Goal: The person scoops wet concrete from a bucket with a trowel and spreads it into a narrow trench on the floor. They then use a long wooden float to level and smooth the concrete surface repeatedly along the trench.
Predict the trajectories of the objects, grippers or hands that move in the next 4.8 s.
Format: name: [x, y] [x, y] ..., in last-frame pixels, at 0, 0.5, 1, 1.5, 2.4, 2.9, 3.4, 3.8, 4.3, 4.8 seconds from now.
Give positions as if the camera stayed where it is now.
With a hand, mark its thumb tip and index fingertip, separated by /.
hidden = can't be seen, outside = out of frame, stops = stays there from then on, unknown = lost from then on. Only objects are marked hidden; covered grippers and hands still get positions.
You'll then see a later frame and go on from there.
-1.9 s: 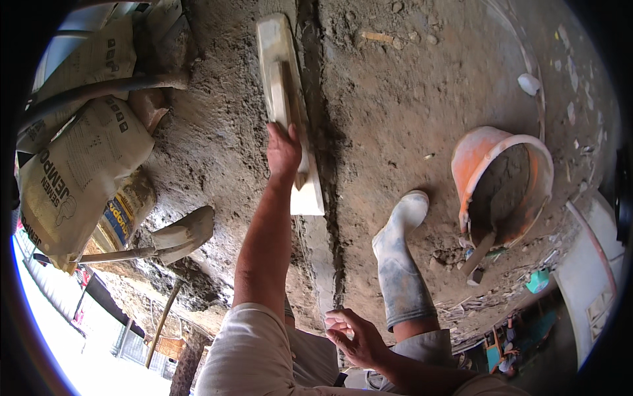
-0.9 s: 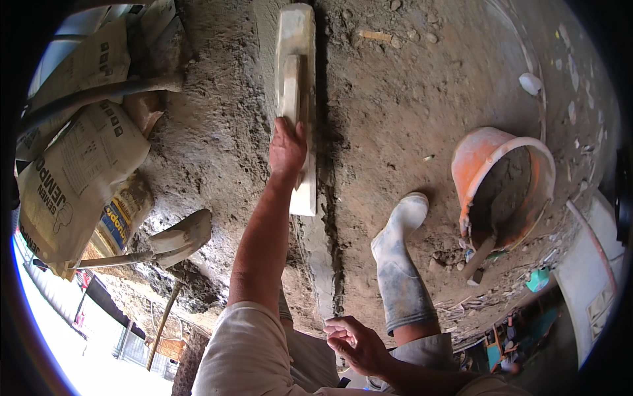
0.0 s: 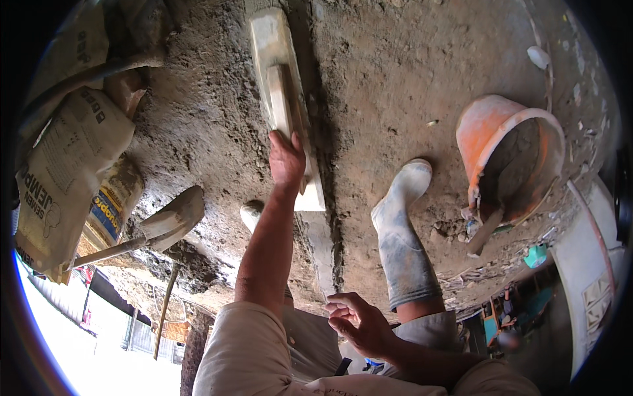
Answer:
long wooden float: [285, 107] [285, 146] [305, 123] [282, 164] [305, 101] [351, 175] [386, 191] [391, 215] stops
left hand: [294, 133]/[278, 134] [300, 174]/[285, 175] [318, 155]/[302, 155] [303, 195]/[287, 193] [315, 130]/[299, 129] [355, 235]/[336, 221] [350, 274]/[345, 260] [281, 182]/[280, 179] [290, 173]/[292, 172] [280, 176]/[281, 178]
right hand: [330, 321]/[330, 300] [329, 326]/[329, 302] [326, 323]/[328, 299] [327, 325]/[328, 301] [328, 319]/[331, 295] [352, 274]/[365, 256] [356, 262]/[367, 243] [358, 263]/[368, 244] [358, 267]/[368, 248] [356, 269]/[366, 248]

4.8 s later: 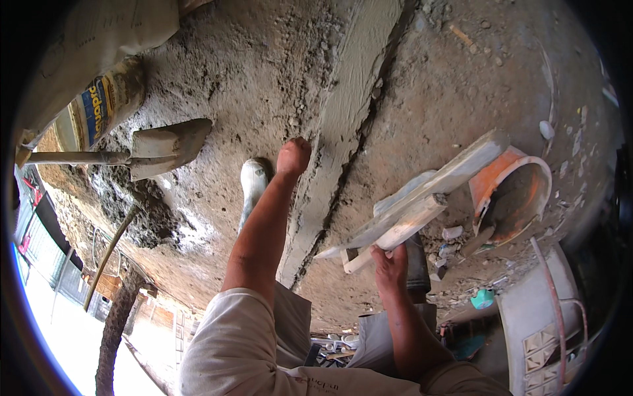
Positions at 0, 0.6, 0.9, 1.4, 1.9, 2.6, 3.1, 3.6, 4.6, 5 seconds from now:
long wooden float: [417, 201] [417, 201] [420, 202] [416, 202] [419, 201] [416, 199] [412, 200] [413, 201] [388, 98] [372, 96]
left hand: [307, 142]/[304, 145] [314, 143]/[310, 142] [314, 147]/[311, 146] [321, 89]/[320, 76] [318, 83]/[321, 83] [253, 157]/[252, 158] [284, 145]/[279, 133] [310, 152]/[308, 151] [338, 247]/[336, 234] [330, 265]/[331, 252]
right hand: [374, 246]/[384, 230] [373, 248]/[382, 234] [375, 249]/[384, 234] [371, 251]/[382, 235] [371, 252]/[382, 235] [369, 251]/[379, 234] [369, 249]/[379, 234] [366, 252]/[376, 236] [379, 124]/[400, 120] [368, 98]/[386, 96]

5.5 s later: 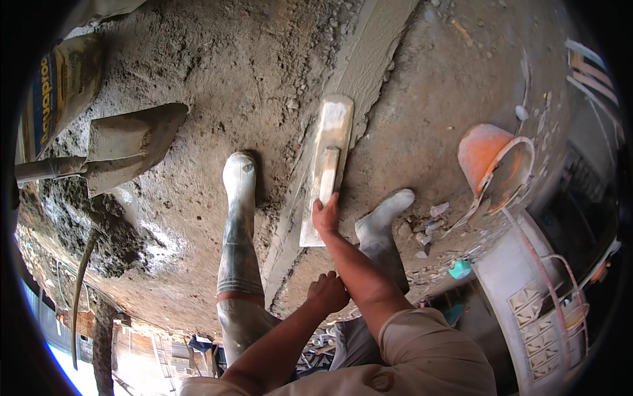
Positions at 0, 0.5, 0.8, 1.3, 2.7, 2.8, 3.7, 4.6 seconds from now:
long wooden float: [327, 170] [366, 93] [396, 53] [339, 183] [327, 79] [329, 81] [303, 123] [312, 122]
left hand: [348, 292]/[341, 281] [354, 293]/[346, 275] [357, 291]/[349, 273] [342, 287]/[341, 275] [323, 68]/[319, 81] [325, 72]/[319, 84] [297, 137]/[293, 144] [302, 128]/[298, 131]
right hand: [317, 195]/[334, 189] [362, 107]/[380, 102] [398, 40]/[413, 41] [328, 209]/[344, 199] [306, 284]/[308, 267] [306, 286]/[308, 269] [313, 279]/[313, 265] [325, 277]/[324, 263]

